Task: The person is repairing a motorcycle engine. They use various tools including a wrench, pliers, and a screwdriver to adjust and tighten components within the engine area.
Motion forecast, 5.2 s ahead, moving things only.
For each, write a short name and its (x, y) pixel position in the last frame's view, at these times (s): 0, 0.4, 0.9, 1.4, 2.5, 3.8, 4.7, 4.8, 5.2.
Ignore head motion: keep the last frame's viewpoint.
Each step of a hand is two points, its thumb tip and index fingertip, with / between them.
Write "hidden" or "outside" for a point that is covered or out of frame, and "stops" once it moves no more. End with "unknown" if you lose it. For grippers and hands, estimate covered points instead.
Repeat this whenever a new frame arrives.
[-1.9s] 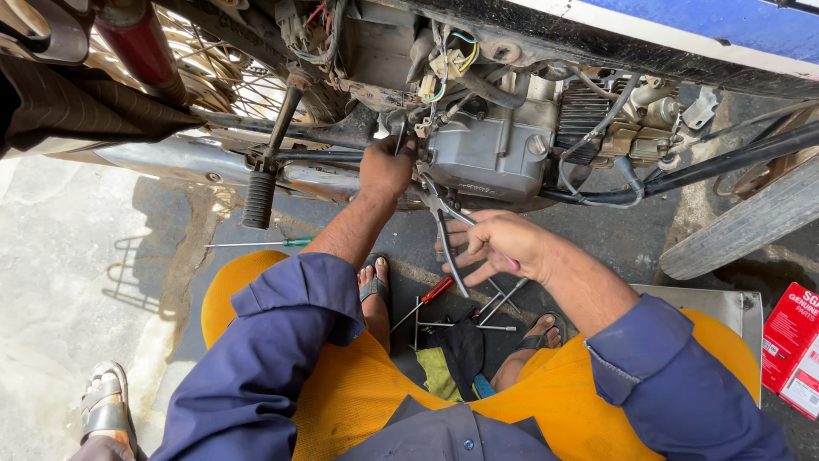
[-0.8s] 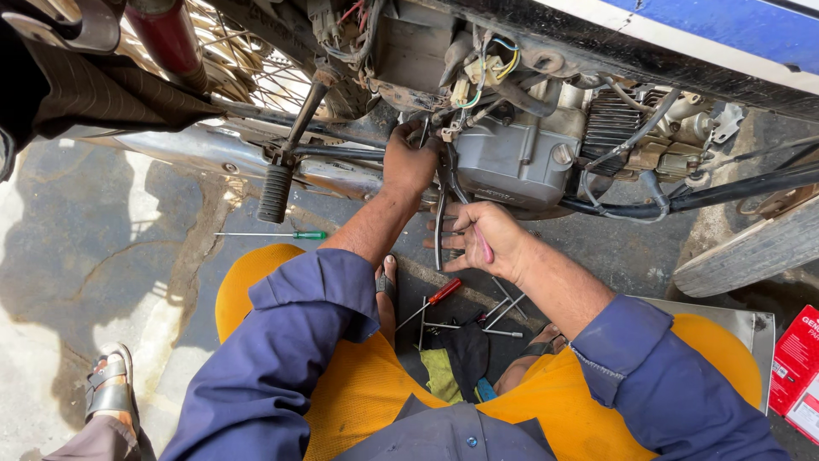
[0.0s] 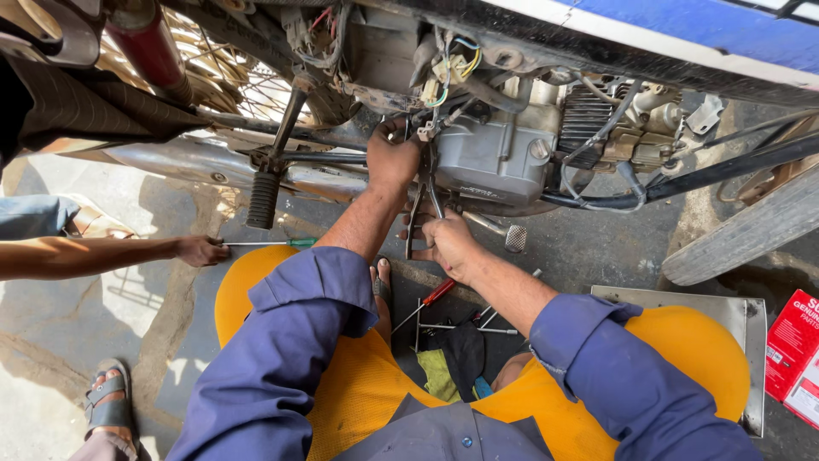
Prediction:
metal pliers with pink grip: (425, 195) (421, 193) (420, 190) (424, 194) (417, 187) (424, 194) (408, 291) (411, 301) (405, 320)
small steel wrench: (407, 131) (400, 126) (418, 144) (424, 143) (418, 143) (417, 142) (405, 138) stops
left hand: (421, 136)/(404, 125) (406, 127)/(393, 117) (414, 152)/(397, 153) (431, 148)/(401, 149) (409, 152)/(395, 152) (406, 156)/(400, 143) (414, 142)/(415, 146) (414, 144)/(421, 147) (409, 148)/(412, 138)
right hand: (426, 237)/(407, 211) (416, 228)/(405, 206) (418, 230)/(405, 205) (423, 235)/(407, 209) (415, 234)/(403, 201) (428, 238)/(413, 205) (412, 305)/(410, 299) (421, 317)/(423, 314) (415, 336)/(416, 327)

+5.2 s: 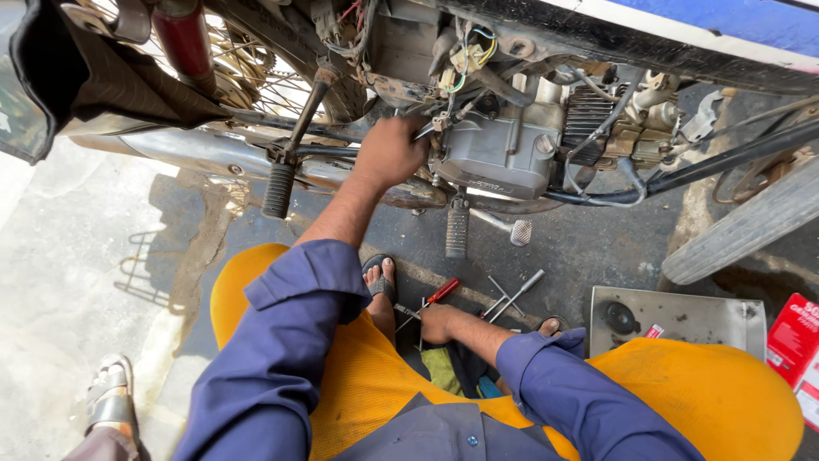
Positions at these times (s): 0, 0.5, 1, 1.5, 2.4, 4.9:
metal pliers with pink grip: (412, 314) (434, 305) (425, 300) (461, 153) (450, 169) (450, 300)
small steel wrench: (424, 132) (425, 136) (399, 145) (311, 101) (326, 107) (547, 255)
left hand: (424, 139)/(426, 131) (427, 143)/(428, 133) (387, 154)/(397, 144) (303, 118)/(313, 102) (314, 128)/(334, 115) unknown
right hand: (422, 328)/(423, 321) (445, 321)/(446, 308) (446, 316)/(433, 293) (492, 166)/(444, 142) (463, 181)/(430, 154) (536, 253)/(533, 255)

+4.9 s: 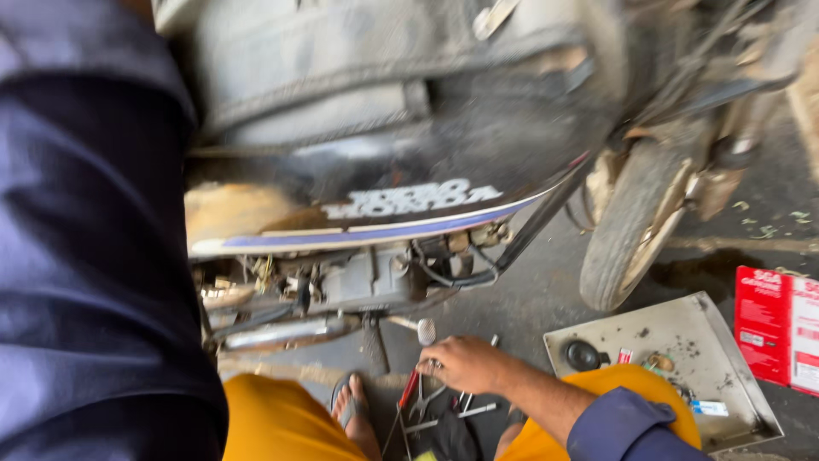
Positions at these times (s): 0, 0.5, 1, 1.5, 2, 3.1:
small steel wrench: (434, 365) (431, 367) (422, 396) (376, 405) (358, 299) (370, 296)
right hand: (418, 371)/(426, 367) (422, 378)/(427, 372) (411, 411)/(428, 406) (368, 416)/(372, 395) (336, 286)/(333, 267) (358, 275)/(354, 280)

